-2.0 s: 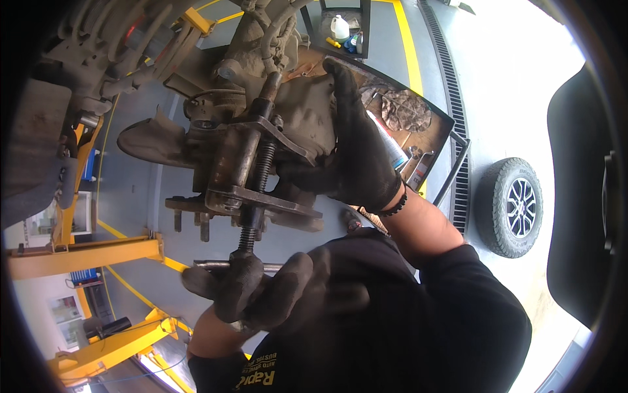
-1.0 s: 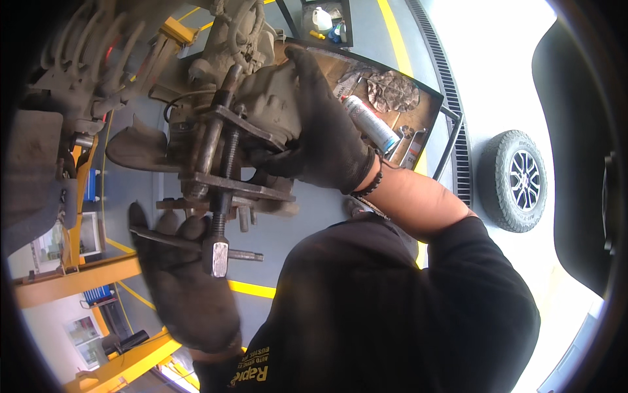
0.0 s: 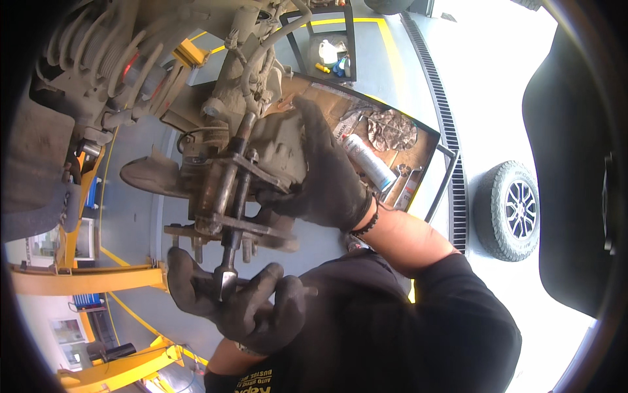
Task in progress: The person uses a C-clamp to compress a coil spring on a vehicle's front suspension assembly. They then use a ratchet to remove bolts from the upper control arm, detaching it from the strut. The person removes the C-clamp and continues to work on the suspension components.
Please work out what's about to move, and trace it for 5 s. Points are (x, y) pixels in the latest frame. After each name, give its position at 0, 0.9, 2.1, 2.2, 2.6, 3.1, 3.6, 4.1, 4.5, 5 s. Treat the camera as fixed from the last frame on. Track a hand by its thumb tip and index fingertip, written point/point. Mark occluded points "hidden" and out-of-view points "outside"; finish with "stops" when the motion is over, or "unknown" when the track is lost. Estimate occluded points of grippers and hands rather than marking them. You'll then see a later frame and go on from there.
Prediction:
metal screw clamp with T-handle: (235, 201) (231, 226) (235, 204) (234, 205) (229, 199) (235, 195) (241, 192) (243, 199) stops
left hand: (277, 290)/(269, 272) (201, 269)/(194, 265) (260, 264)/(151, 286) (241, 258)/(149, 264) (177, 239)/(156, 228) (221, 253)/(186, 211) (268, 266)/(262, 242) (267, 250)/(240, 246) (222, 252)/(218, 240) (241, 273)/(199, 240)
right hand: (267, 199)/(303, 98) (266, 216)/(301, 103) (267, 196)/(301, 91) (266, 195)/(298, 91) (264, 188)/(295, 90) (268, 185)/(300, 91) (268, 188)/(304, 88) (262, 191)/(293, 93) (267, 187)/(299, 90) (266, 186)/(294, 92)

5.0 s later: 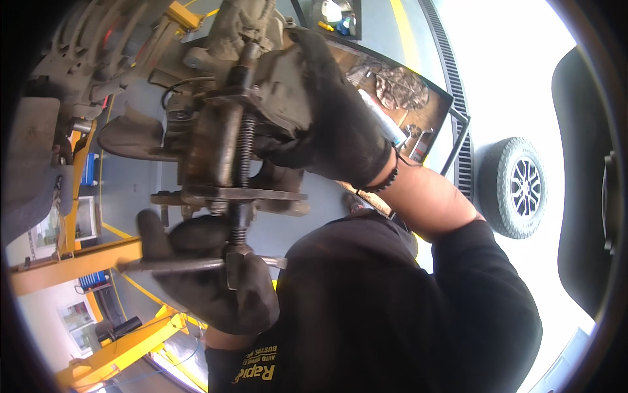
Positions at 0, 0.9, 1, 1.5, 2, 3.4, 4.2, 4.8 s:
metal screw clamp with T-handle: (238, 162) (230, 175) (232, 181) (243, 209) (245, 195) (245, 222) (245, 200) (242, 192)
dusty brake caliper: (280, 98) (275, 106) (275, 108) (276, 115) (274, 118) stops
left hand: (237, 250)/(184, 214) (247, 234)/(188, 195) (222, 239)/(179, 196) (204, 246)/(176, 242) (314, 288)/(309, 249) (228, 257)/(192, 246) (227, 229)/(161, 234) (241, 228)/(168, 198)
right hand: (265, 144)/(298, 36) (262, 152)/(295, 41) (260, 153)/(294, 43) (263, 167)/(297, 49) (266, 160)/(291, 46) (264, 165)/(295, 41) (258, 155)/(293, 44) (260, 157)/(294, 46)

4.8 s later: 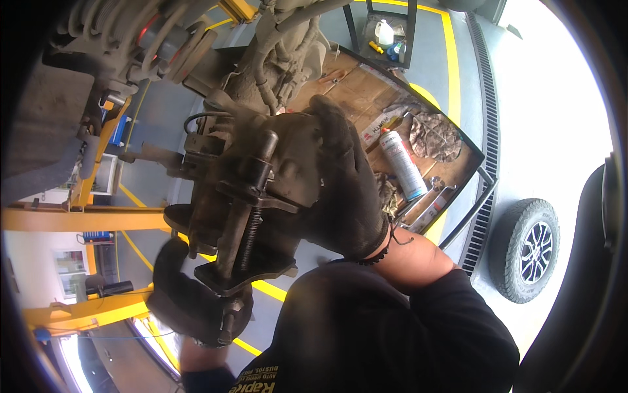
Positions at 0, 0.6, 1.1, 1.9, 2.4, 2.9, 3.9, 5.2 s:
metal screw clamp with T-handle: (245, 241) (250, 247) (273, 232) (316, 218) (280, 251) (270, 250) (310, 245) (248, 265)
dusty brake caliper: (286, 169) (285, 169) (284, 160) (307, 142) (307, 140) (303, 135) (316, 136) (288, 147)
left hand: (239, 272)/(178, 233) (219, 283)/(191, 266) (283, 307)/(289, 301) (329, 310)/(319, 287) (258, 266)/(227, 246) (249, 307)/(220, 248) (324, 309)/(318, 309) (221, 267)/(162, 261)
right hand: (271, 202)/(322, 100) (277, 207)/(320, 102) (281, 197)/(321, 91) (300, 182)/(325, 94) (316, 167)/(328, 102) (313, 159)/(321, 106) (366, 116)/(316, 95) (288, 151)/(290, 110)

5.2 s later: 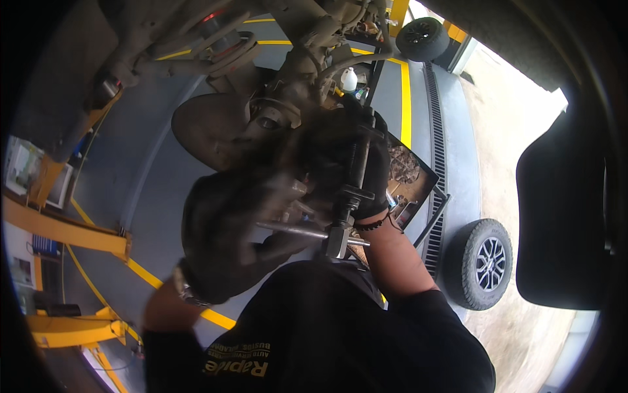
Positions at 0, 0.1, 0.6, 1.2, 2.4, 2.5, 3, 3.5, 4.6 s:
metal screw clamp with T-handle: (353, 182) (351, 175) (369, 138) (371, 145) (349, 148) (352, 147) (348, 149) (366, 161) (355, 188)
dusty brake caliper: (329, 138) (326, 134) (329, 133) (330, 139) (326, 129) (329, 130) (327, 129) (338, 137) (348, 150)
left hand: (286, 216)/(277, 173) (333, 213)/(291, 168) (380, 228)/(421, 208) (382, 248)/(396, 229) (361, 235)/(324, 171) (357, 232)/(340, 179) (329, 220)/(349, 186) (334, 235)/(355, 200) (338, 208)/(339, 184)
right hand: (328, 141)/(336, 112) (325, 138)/(331, 109) (335, 138)/(340, 113) (324, 143)/(330, 113) (324, 131)/(326, 109) (329, 133)/(329, 111) (333, 121)/(331, 105) (339, 122)/(359, 97) (363, 138)/(378, 128)

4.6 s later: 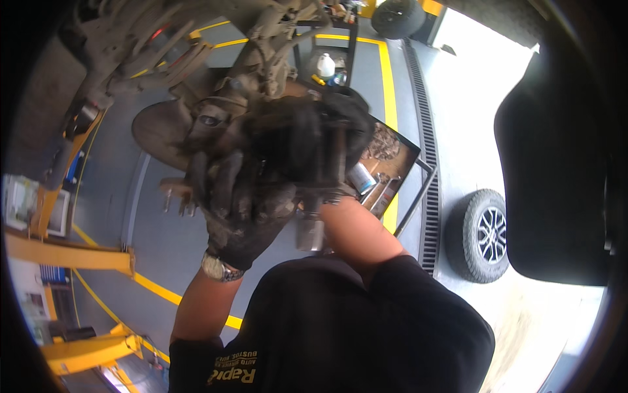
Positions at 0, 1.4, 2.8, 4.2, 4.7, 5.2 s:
metal screw clamp with T-handle: (326, 172) (378, 157) stops
dusty brake caliper: (285, 133) (264, 177) (253, 164) (278, 150) (252, 53) (213, 45)
left hand: (293, 194)/(283, 169) (246, 196)/(215, 165) (213, 151)/(237, 172) (251, 190)/(224, 162) (218, 68)/(205, 21) (157, 27)/(213, 32)
right hand: (298, 118)/(314, 105) (291, 149)/(272, 141) (283, 155)/(267, 157) (317, 143)/(292, 122) (323, 80)/(317, 38) (237, 3)/outside

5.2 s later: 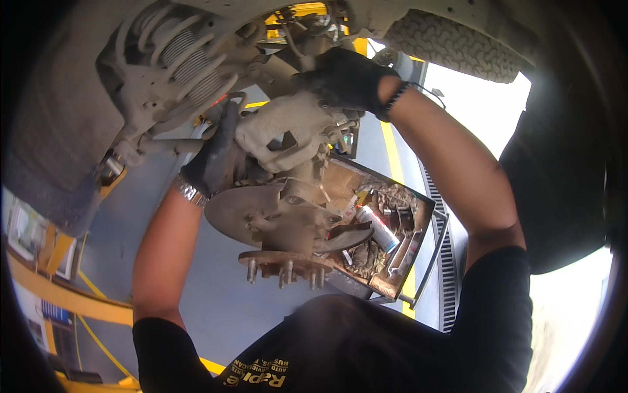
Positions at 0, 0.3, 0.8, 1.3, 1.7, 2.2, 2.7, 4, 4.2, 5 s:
dusty brake caliper: (286, 128) (309, 138) (286, 139) (280, 137) (282, 145) (284, 153) (286, 154) (300, 135) stops
silver offset ring wrench: (400, 253) (400, 253) (400, 253) (402, 254) (400, 254) (421, 232) (430, 218) (319, 60) (336, 71) (342, 76)
left hand: (235, 100)/(279, 113) (265, 126)/(275, 111) (274, 126)/(273, 104) (261, 121)/(263, 95) (268, 112)/(268, 91) (271, 122)/(266, 96) (268, 126)/(265, 94) (304, 141)/(289, 96) (305, 141)/(290, 97) (309, 141)/(294, 97)
right hand: (310, 91)/(295, 82) (313, 99)/(307, 88) (385, 94)/(381, 81) (405, 240)/(408, 241) (401, 244)/(405, 245) (430, 227)/(425, 232) (443, 213)/(431, 213) (332, 25)/(323, 20) (367, 40)/(360, 28) (337, 102)/(325, 87)

